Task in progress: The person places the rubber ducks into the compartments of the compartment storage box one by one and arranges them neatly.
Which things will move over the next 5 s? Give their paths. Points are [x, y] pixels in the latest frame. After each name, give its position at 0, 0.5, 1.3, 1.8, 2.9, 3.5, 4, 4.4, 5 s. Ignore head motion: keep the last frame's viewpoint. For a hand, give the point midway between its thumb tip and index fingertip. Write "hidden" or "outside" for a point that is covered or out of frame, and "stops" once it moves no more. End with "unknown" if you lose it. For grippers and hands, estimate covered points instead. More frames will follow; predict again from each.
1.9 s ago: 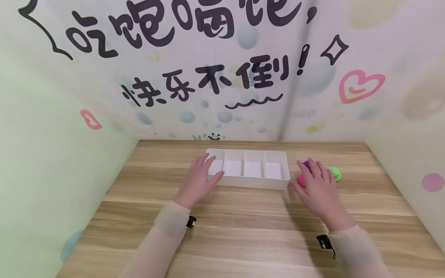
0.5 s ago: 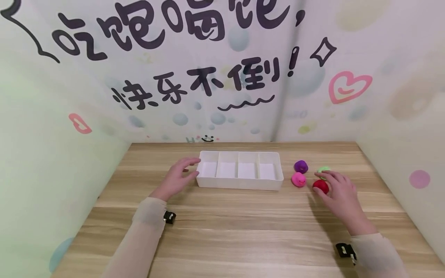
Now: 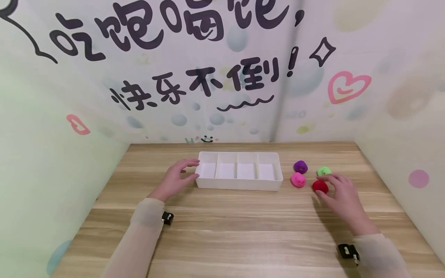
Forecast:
red rubber duck: [320, 187] [319, 187] [321, 187] [317, 184] [297, 172] [280, 169] [263, 169] [254, 168] [240, 168]
right hand: [317, 185] [319, 187] [320, 187] [315, 182] [295, 171] [279, 168] [261, 167] [251, 166] [237, 167]

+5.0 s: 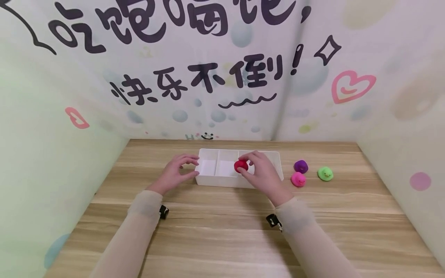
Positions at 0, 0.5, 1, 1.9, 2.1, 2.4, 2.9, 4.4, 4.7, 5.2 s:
red rubber duck: [241, 166] [228, 165] [218, 164] [208, 164] [208, 163] [208, 166] stops
right hand: [238, 165] [225, 164] [214, 163] [204, 164] [204, 164] [204, 166] [206, 168] [219, 162] [228, 163] [241, 163]

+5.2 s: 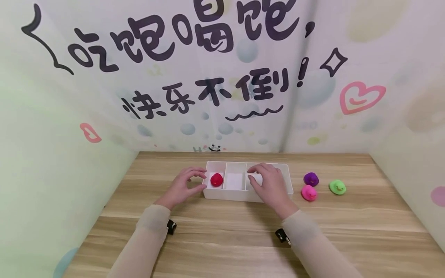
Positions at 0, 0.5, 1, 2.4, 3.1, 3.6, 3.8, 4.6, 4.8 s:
right hand: [248, 174] [261, 175] [274, 177] [306, 186] [308, 192] [307, 192] [307, 193] [306, 188] [308, 186]

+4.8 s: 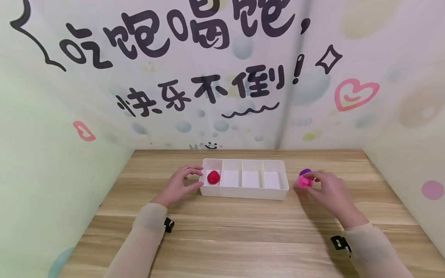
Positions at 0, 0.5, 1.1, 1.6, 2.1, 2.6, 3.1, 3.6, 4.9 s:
pink rubber duck: [305, 181] [302, 176] [299, 171] [290, 170] [280, 169] [274, 170] [267, 170] [261, 171] [241, 171]
right hand: [304, 183] [301, 176] [298, 172] [289, 170] [279, 169] [273, 170] [265, 170] [260, 171] [239, 172]

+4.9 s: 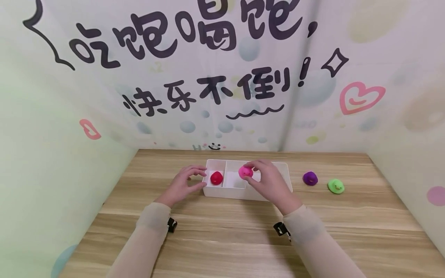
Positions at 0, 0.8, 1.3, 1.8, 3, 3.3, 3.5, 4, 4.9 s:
pink rubber duck: [245, 172] [238, 173] [236, 174] [236, 175] [233, 180] stops
right hand: [243, 173] [235, 174] [233, 174] [233, 176] [231, 180] [229, 178] [230, 176] [243, 169] [289, 170]

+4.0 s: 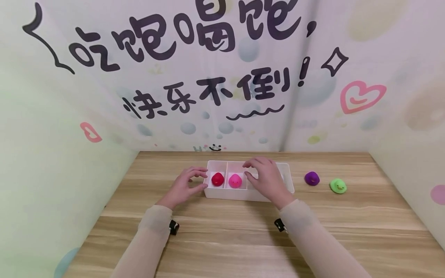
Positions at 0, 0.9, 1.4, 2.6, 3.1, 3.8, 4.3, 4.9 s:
green rubber duck: [338, 185] [338, 185] hidden [340, 186] [339, 186] [335, 184] [330, 180] [324, 175]
right hand: [244, 170] [290, 170] [309, 176] [336, 185] [337, 185] [333, 183] [328, 179] [321, 174]

